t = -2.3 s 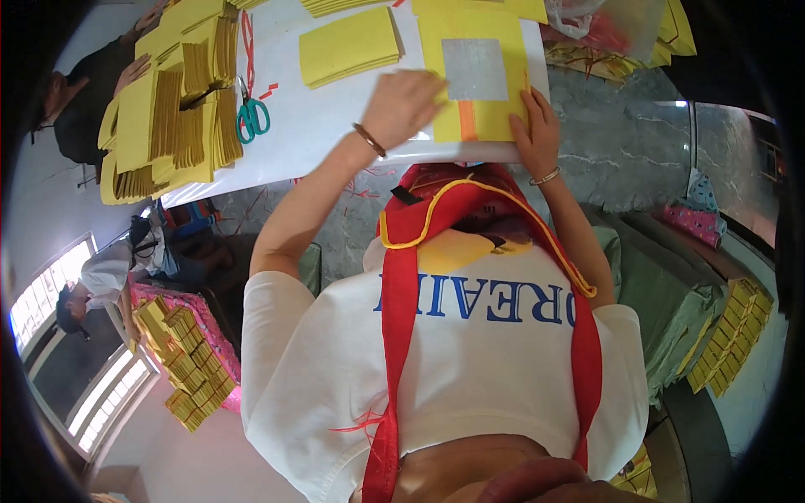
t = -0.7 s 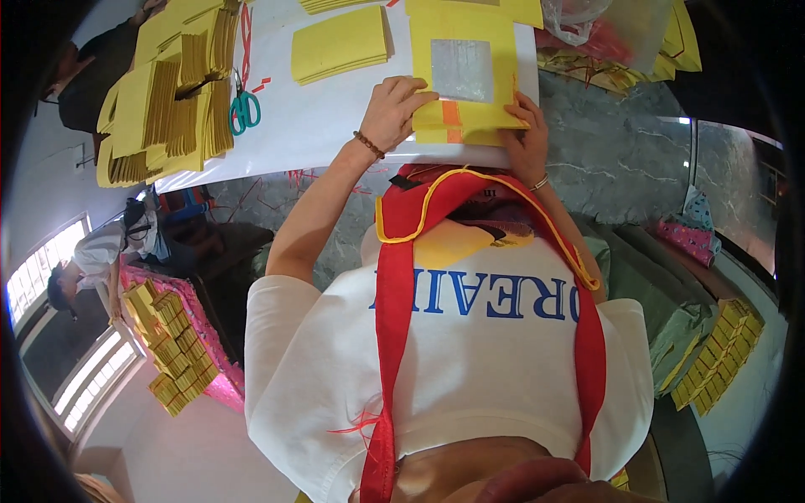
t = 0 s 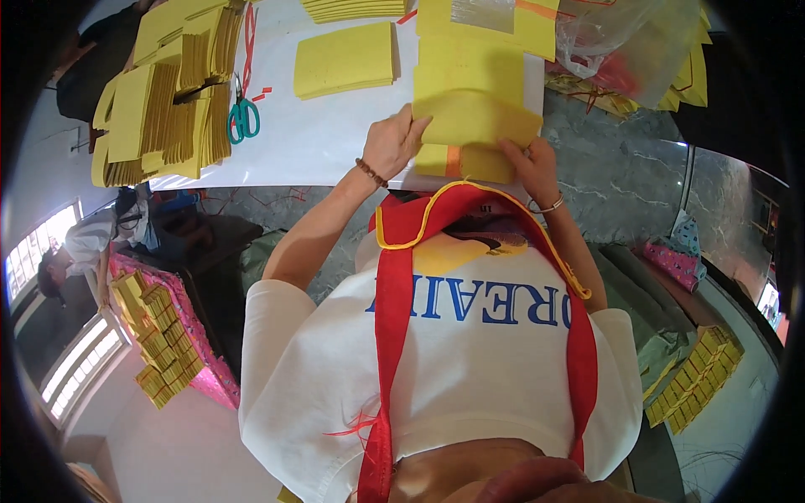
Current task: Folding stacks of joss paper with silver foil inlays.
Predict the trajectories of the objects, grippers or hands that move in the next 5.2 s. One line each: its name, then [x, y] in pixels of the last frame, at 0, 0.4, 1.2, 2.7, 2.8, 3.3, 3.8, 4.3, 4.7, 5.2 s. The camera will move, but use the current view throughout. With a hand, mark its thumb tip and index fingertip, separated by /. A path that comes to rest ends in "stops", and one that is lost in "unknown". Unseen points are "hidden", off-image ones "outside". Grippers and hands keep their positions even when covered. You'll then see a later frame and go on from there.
yellow joss paper bundle with silver foil: [474, 111] [469, 102] [470, 99] [350, 39] [340, 50] stops
left hand: [427, 121]/[417, 122] [426, 93]/[411, 106] [486, 120]/[490, 87] [345, 61]/[360, 33] [339, 69]/[353, 41] [367, 87]/[364, 55] [365, 82]/[364, 49] [438, 166]/[447, 133] [441, 176]/[453, 148] [442, 174]/[455, 149]
right hand: [497, 149]/[501, 131] [499, 118]/[517, 93] [496, 114]/[510, 94] [507, 152]/[527, 122] [505, 151]/[525, 121] [507, 151]/[524, 122] [506, 148]/[518, 120] [497, 148]/[502, 126] [501, 143]/[502, 128] [543, 138]/[527, 117]

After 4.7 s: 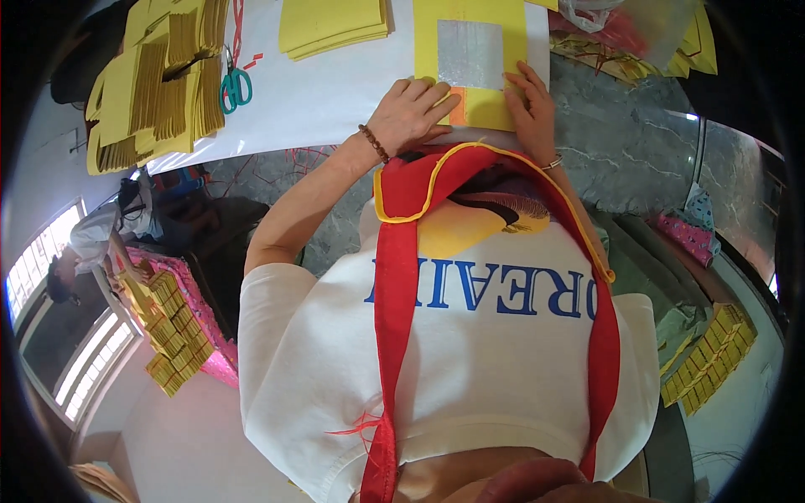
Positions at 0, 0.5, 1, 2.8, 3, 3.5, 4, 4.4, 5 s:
yellow joss paper bundle with silver foil: [470, 55] [470, 56] [470, 55] [476, 50] [476, 49] [480, 85] [489, 66] [480, 59] [477, 60]
left hand: [444, 129]/[455, 98] [446, 126]/[458, 99] [449, 102]/[447, 97] [453, 90]/[450, 92] [435, 113]/[454, 69] [422, 108]/[448, 91] [437, 71]/[426, 75] [434, 67]/[419, 78] [436, 64]/[425, 59]
right hand: [507, 93]/[507, 78] [552, 86]/[533, 66] [541, 83]/[519, 71] [514, 98]/[519, 79] [515, 101]/[518, 84] [519, 113]/[524, 95] [507, 94]/[511, 82] [512, 81]/[527, 57] [511, 80]/[521, 63]

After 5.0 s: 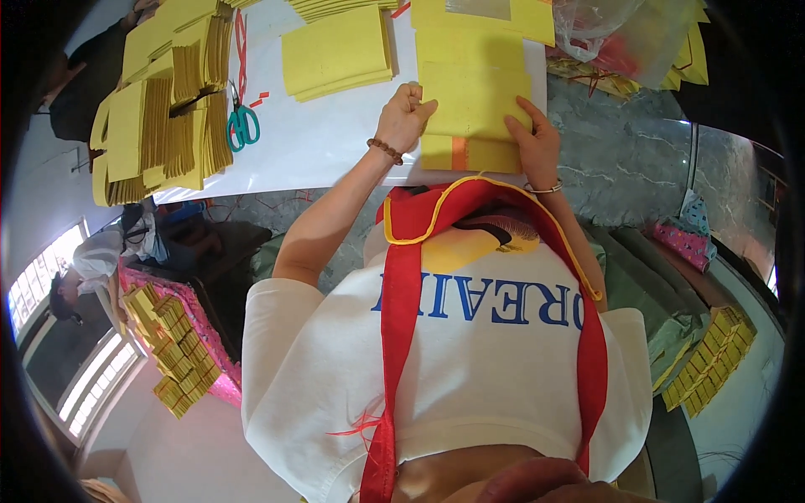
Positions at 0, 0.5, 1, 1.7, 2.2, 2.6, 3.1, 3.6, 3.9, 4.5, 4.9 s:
yellow joss paper bundle with silver foil: [474, 101] [478, 102] [479, 102] [482, 104] [479, 95] [345, 38] [345, 50] [345, 51] [341, 51] stops
left hand: [435, 105]/[424, 99] [445, 110]/[432, 83] [496, 132]/[495, 89] [483, 146]/[492, 119] [470, 129]/[490, 103] [332, 64]/[345, 34] [340, 78]/[349, 50] [362, 85]/[349, 52] [357, 73]/[347, 47] [449, 169]/[463, 139] [449, 157]/[448, 149]
right hand: [506, 119]/[515, 100] [508, 119]/[518, 102] [511, 123]/[520, 104] [487, 163]/[503, 125] [536, 137]/[542, 109] [537, 134]/[536, 113] [523, 132]/[522, 118] [523, 131]/[521, 118] [524, 132]/[525, 117] [505, 141]/[509, 124] [529, 129]/[511, 120]

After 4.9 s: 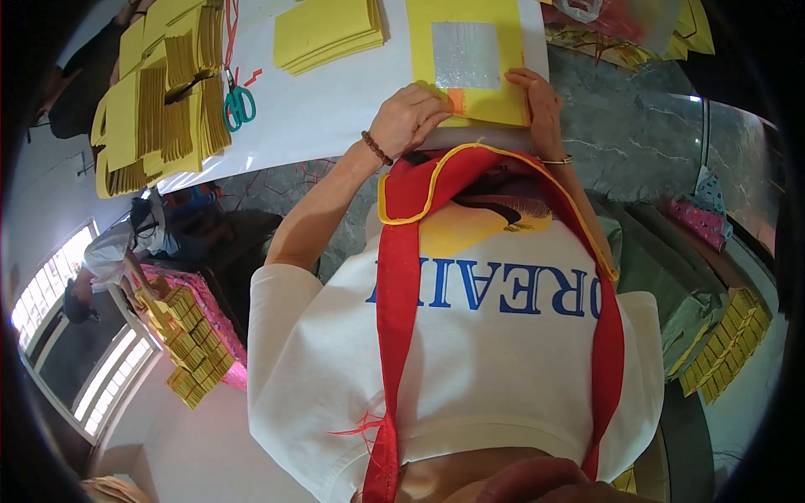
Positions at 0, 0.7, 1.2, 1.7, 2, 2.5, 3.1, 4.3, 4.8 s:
yellow joss paper bundle with silver foil: [467, 58] [465, 56] [471, 71] [473, 82] [473, 82] [466, 74] [470, 71] [465, 61] [328, 16]
left hand: [445, 118]/[443, 111] [439, 98]/[437, 100] [427, 93]/[435, 68] [422, 120]/[442, 101] [426, 105]/[422, 101] [427, 81]/[425, 79] [472, 80]/[470, 54] [468, 87]/[483, 67] [328, 43]/[338, 15]
right hand: [527, 85]/[508, 79] [529, 90]/[509, 79] [503, 94]/[508, 81] [518, 120]/[520, 91] [505, 116]/[504, 98] [501, 82]/[519, 51] [502, 81]/[516, 62] [529, 106]/[532, 77] [450, 217]/[380, 191]

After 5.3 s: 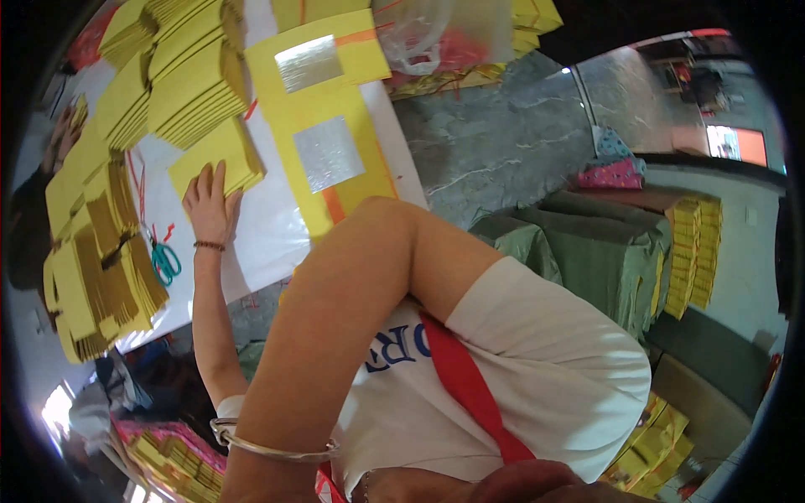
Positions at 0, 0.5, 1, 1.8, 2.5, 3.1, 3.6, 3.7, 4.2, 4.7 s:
left hand: [238, 193]/[221, 164] [235, 190]/[221, 162] [208, 187]/[207, 164] [336, 235]/[338, 209] [336, 217]/[332, 210] [328, 201]/[327, 203] [324, 197]/[328, 198] [325, 201]/[327, 200] [334, 230]/[327, 196] [306, 203]/[309, 185]
right hand: [288, 445]/[242, 446] [249, 445]/[208, 430] [262, 453]/[225, 434] [390, 139]/[381, 136] [385, 163]/[375, 163] [395, 162]/[375, 162] [394, 164]/[379, 157] [394, 166]/[379, 158] [378, 179]/[379, 162] [383, 179]/[380, 159]

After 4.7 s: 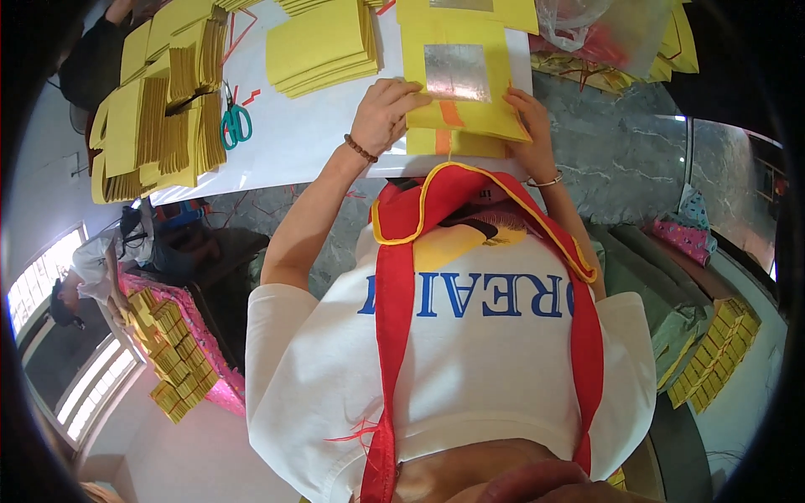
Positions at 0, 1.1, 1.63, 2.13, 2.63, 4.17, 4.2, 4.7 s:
yellow joss paper bundle with silver foil: [458, 75] [456, 97] [454, 96] [456, 96] [454, 95] [324, 46] [326, 47] [318, 40]
left hand: [413, 113]/[426, 96] [416, 99]/[404, 108] [405, 97]/[394, 91] [474, 131]/[481, 95] [470, 135]/[476, 99] [344, 62]/[334, 40] [346, 62]/[335, 41] [355, 55]/[352, 36]
right hand: [500, 123]/[505, 104] [490, 110]/[509, 79] [488, 108]/[495, 88] [487, 108]/[495, 88] [472, 150]/[484, 109] [503, 131]/[511, 107] [503, 131]/[511, 107] [494, 129]/[497, 110]

